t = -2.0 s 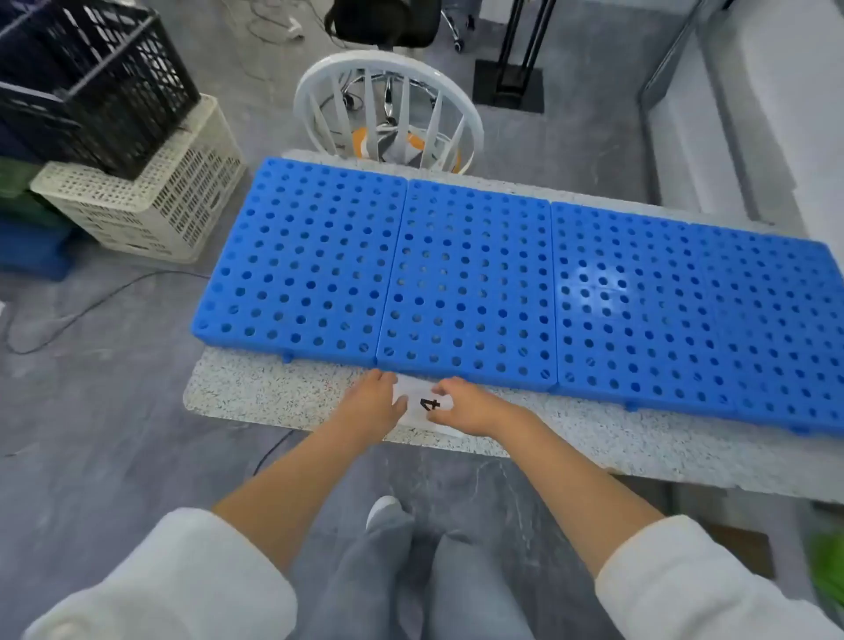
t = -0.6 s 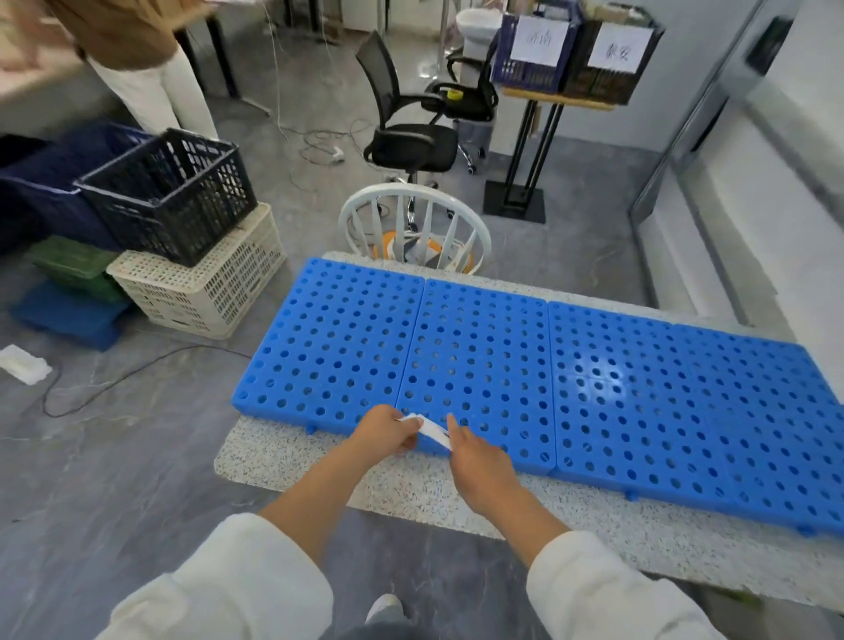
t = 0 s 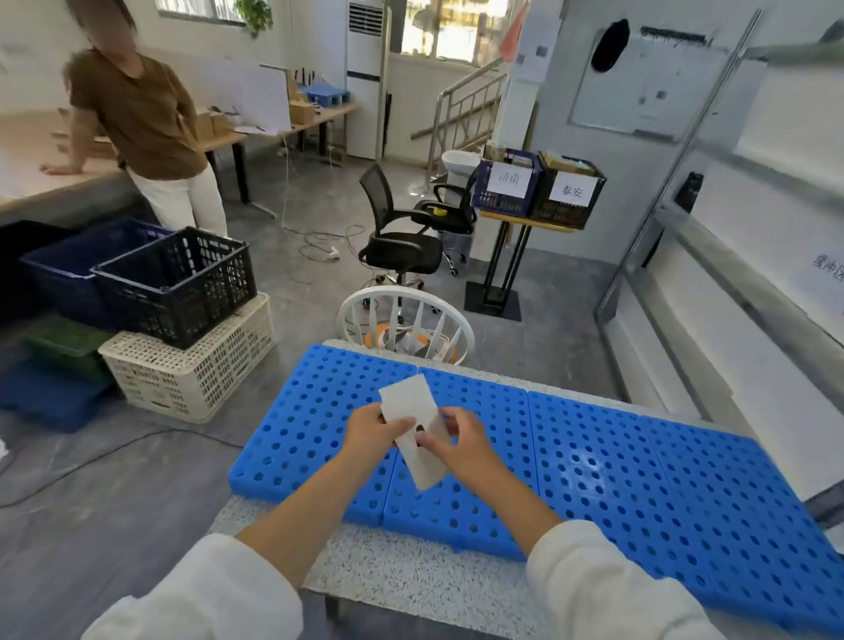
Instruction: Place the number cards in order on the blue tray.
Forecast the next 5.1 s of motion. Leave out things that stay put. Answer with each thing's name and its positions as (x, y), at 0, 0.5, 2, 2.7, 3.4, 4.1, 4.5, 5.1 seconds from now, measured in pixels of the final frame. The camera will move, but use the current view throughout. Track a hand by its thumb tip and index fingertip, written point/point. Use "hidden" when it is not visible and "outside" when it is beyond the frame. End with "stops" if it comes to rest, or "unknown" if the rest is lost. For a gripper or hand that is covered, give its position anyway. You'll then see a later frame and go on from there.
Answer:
white number card 4: (417, 433) (469, 415) (781, 571) (774, 576) stops
white number card 3: hidden hidden (749, 518) (737, 505) (647, 469) (620, 488) (640, 483) (634, 543)
left hand: (410, 419)/(407, 419) (457, 404)/(459, 424) (767, 517)/(756, 521) (756, 503)/(747, 506) (663, 463)/(653, 466) (615, 480)/(609, 483) (616, 477)/(610, 478) (609, 487)/(602, 487)
right hand: (413, 429)/(435, 411) (479, 417)/(478, 436) (828, 589)/(819, 589) (838, 575)/(830, 605) (680, 472)/(686, 479) (646, 481)/(644, 484) (674, 481)/(668, 486) (664, 542)/(675, 565)

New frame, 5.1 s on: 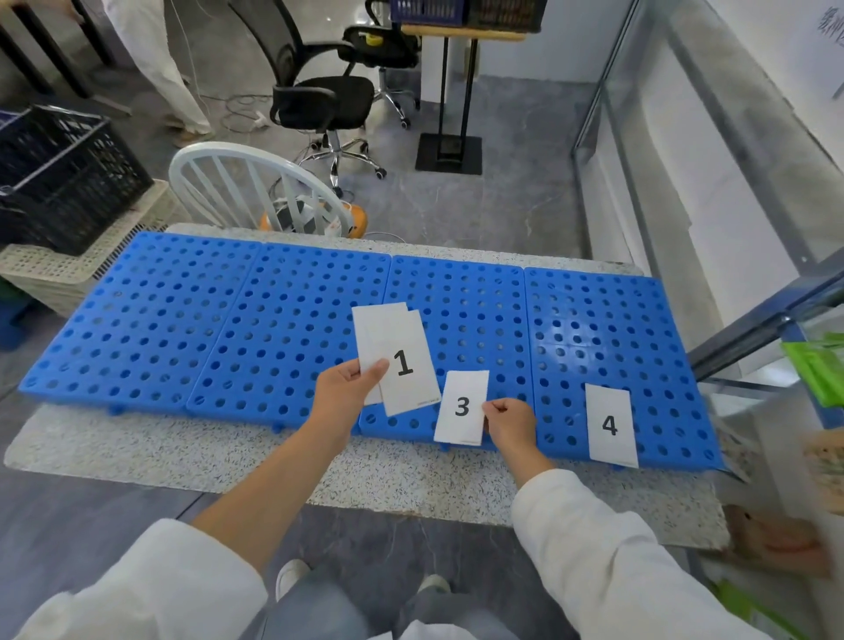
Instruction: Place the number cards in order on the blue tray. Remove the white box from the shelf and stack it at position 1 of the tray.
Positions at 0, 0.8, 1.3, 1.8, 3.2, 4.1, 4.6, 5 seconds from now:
white number card 1: (402, 363) (383, 318) (266, 285) (164, 324) (140, 360) stops
white number card 2: (372, 340) (352, 291) (270, 254) (213, 290) (272, 365) (279, 379) stops
left hand: (384, 360)/(385, 360) (363, 310)/(355, 326) (238, 275)/(240, 289) (134, 309)/(133, 326) (209, 303)/(225, 324) (403, 220)/(418, 186) outside outside
right hand: (487, 404)/(491, 425) (393, 310)/(394, 329) (264, 281)/(283, 290) (215, 298)/(229, 305) (279, 374)/(279, 380) (440, 252)/(491, 221) outside unknown

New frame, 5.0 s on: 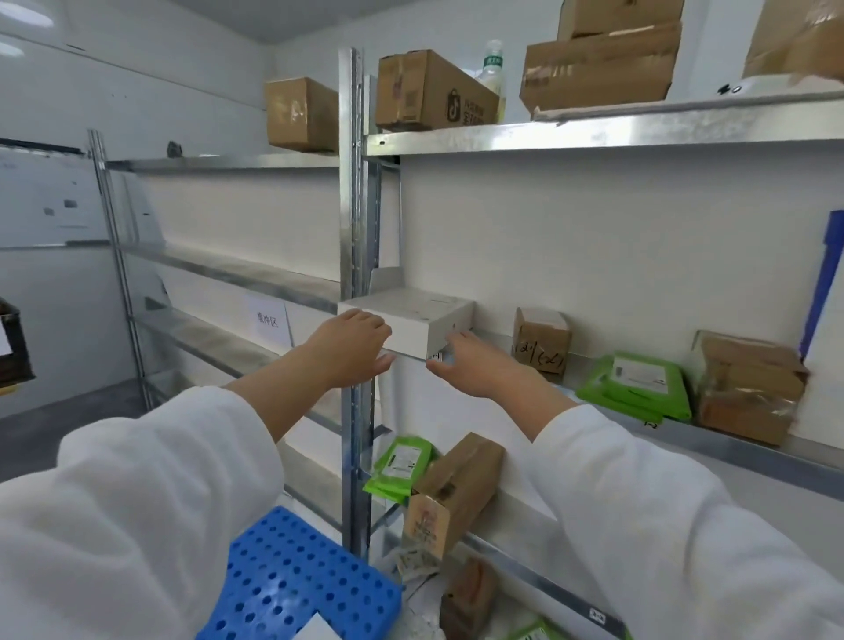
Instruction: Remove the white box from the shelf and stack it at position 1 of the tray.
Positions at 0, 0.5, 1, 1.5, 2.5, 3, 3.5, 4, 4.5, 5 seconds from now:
white Huawei router box: (406, 321) (409, 319) (405, 321) (404, 323) (210, 504) outside hidden hidden hidden hidden
left hand: (394, 348)/(388, 327) (382, 297)/(367, 294) (357, 297)/(352, 308) (365, 302)/(354, 311) (79, 604)/(75, 599) unknown
right hand: (428, 358)/(439, 338) (428, 310)/(443, 320) (439, 309)/(432, 318) (435, 316)/(439, 320) (289, 497)/(289, 455) outside unknown

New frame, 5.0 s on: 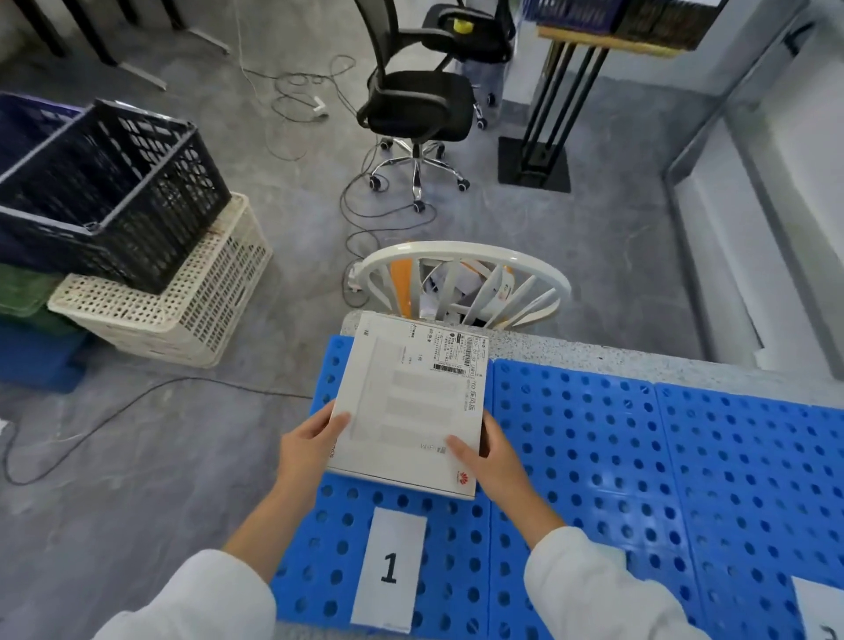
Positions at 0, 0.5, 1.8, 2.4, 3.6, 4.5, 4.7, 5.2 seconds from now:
left hand: (348, 412)/(350, 398) (347, 386)/(349, 362) unknown
right hand: (447, 438)/(465, 405) (472, 414)/(501, 385) unknown

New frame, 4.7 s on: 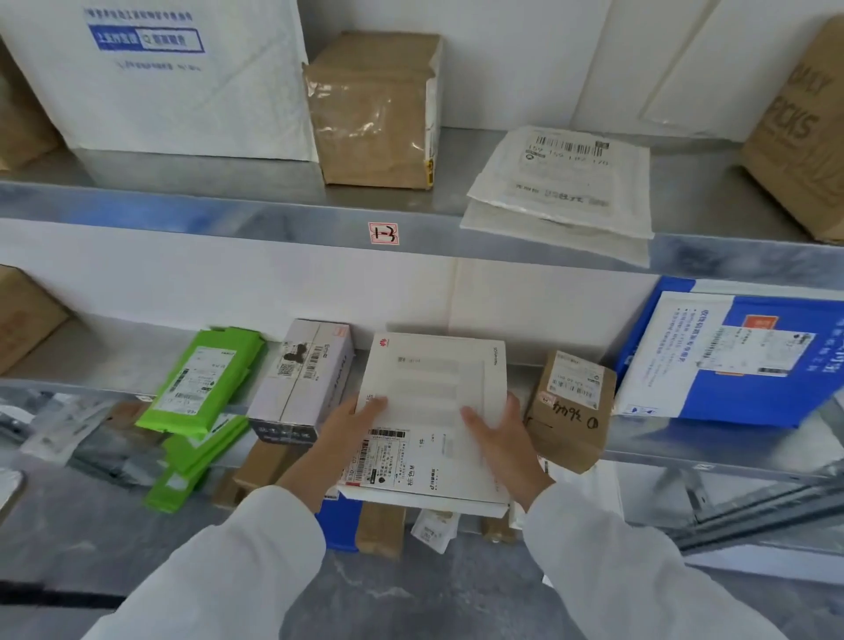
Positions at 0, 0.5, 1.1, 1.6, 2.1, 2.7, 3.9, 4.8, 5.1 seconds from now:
white Huawei router box: (429, 421) (310, 469) outside hidden hidden hidden hidden hidden hidden
left hand: (384, 398)/(385, 407) (233, 453)/(246, 437) unknown
right hand: (465, 405)/(491, 393) (365, 436)/(401, 394) outside unknown

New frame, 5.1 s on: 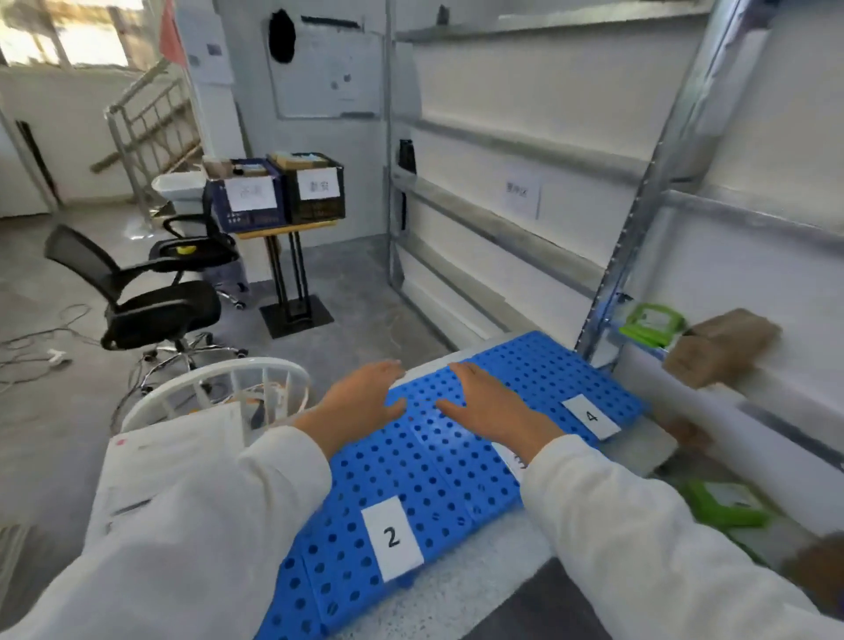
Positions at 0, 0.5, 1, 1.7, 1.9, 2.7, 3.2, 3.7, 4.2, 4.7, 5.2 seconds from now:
left hand: (409, 397)/(405, 363) outside outside outside outside outside outside outside outside outside outside
right hand: (435, 398)/(451, 359) outside outside outside outside outside outside outside outside outside outside

